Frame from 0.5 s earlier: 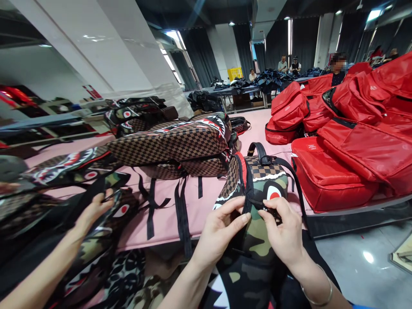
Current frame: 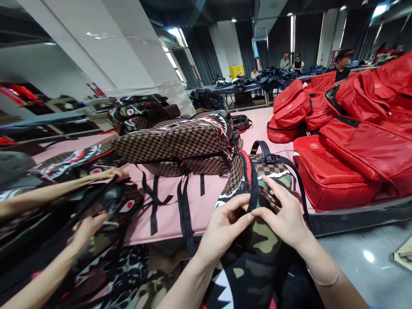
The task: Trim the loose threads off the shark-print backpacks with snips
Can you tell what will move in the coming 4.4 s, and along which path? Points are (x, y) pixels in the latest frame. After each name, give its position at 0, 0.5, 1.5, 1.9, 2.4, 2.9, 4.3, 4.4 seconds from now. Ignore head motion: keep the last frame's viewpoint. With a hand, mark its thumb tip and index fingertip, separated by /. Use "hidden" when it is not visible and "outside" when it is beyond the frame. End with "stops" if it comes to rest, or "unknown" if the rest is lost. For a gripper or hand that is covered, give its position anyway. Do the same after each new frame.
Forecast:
red-handled thread snips: (274, 201) (280, 217) (273, 224) (277, 218) (285, 214) (284, 214) (280, 203) (278, 200)
left hand: (255, 214)/(255, 200) (255, 216)/(255, 199) (242, 206)/(244, 211) (245, 205)/(246, 211) (264, 211)/(262, 195) (263, 212)/(261, 196) (266, 214)/(266, 200) (267, 215)/(266, 201)
right hand: (257, 207)/(259, 184) (264, 217)/(264, 223) (270, 225)/(267, 213) (273, 219)/(269, 214) (279, 214)/(281, 207) (277, 215)/(278, 208) (276, 200)/(273, 197) (279, 198)/(272, 199)

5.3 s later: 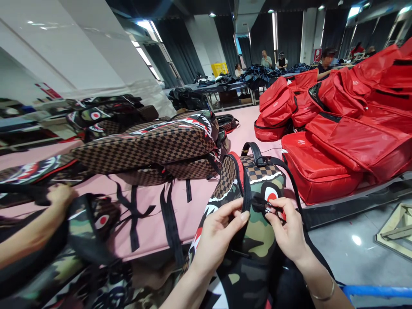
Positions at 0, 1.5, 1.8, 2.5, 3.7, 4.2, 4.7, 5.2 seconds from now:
checkered camo shark-print backpack: (239, 236) (226, 217) (186, 215) (230, 194) (220, 195) (208, 203) (226, 191) hidden
red-handled thread snips: (273, 210) (268, 164) (260, 138) (277, 165) (254, 145) (251, 150) (257, 187) hidden
left hand: (248, 215)/(247, 201) (238, 225)/(241, 211) unknown
right hand: (270, 215)/(271, 207) (258, 165)/(258, 166) (255, 135)/(252, 135) (264, 166)/(265, 165) (242, 147)/(243, 144) (241, 154)/(243, 149) (253, 185)/(256, 160) unknown

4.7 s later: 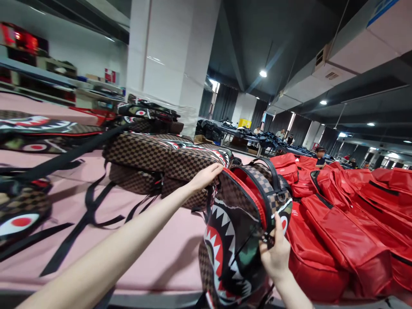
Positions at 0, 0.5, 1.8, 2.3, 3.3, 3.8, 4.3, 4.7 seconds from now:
checkered camo shark-print backpack: (243, 233) hidden (258, 231) (258, 232) (259, 230) (262, 225) (263, 222) (234, 229)
red-handled thread snips: (269, 240) hidden (275, 191) (268, 188) (286, 200) (309, 299) outside outside
left hand: (224, 166)/(226, 171) (229, 237)/(226, 199) (261, 174)/(257, 180) (260, 174)/(257, 181) (260, 181)/(262, 178) unknown

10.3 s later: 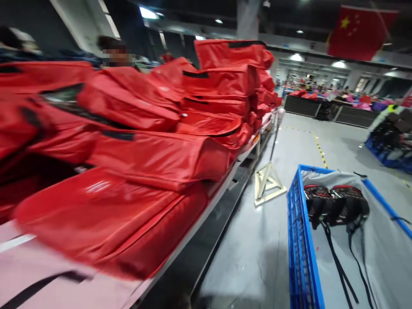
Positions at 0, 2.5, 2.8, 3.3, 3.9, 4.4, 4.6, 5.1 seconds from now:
checkered camo shark-print backpack: (317, 204) hidden outside outside outside hidden hidden hidden

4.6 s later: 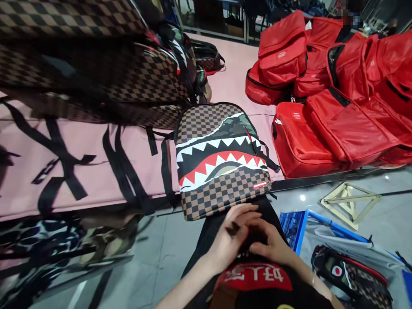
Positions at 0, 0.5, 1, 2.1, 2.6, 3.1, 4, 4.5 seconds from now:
red-handled thread snips: (236, 229) (282, 203) (280, 200) hidden (283, 213) (274, 195) (278, 215) (260, 216)
checkered camo shark-print backpack: (220, 160) (223, 160) (222, 159) (235, 150) (225, 156) (222, 156) stops
left hand: (245, 226)/(257, 218) (270, 194)/(266, 184) (268, 177)/(266, 182) (286, 185)/(286, 187) (281, 176)/(279, 181) (274, 179)/(271, 182) (250, 189)/(249, 195) (251, 184)/(249, 192)
right hand: (249, 246)/(244, 229) (282, 204)/(280, 202) (279, 200)/(278, 196) unknown

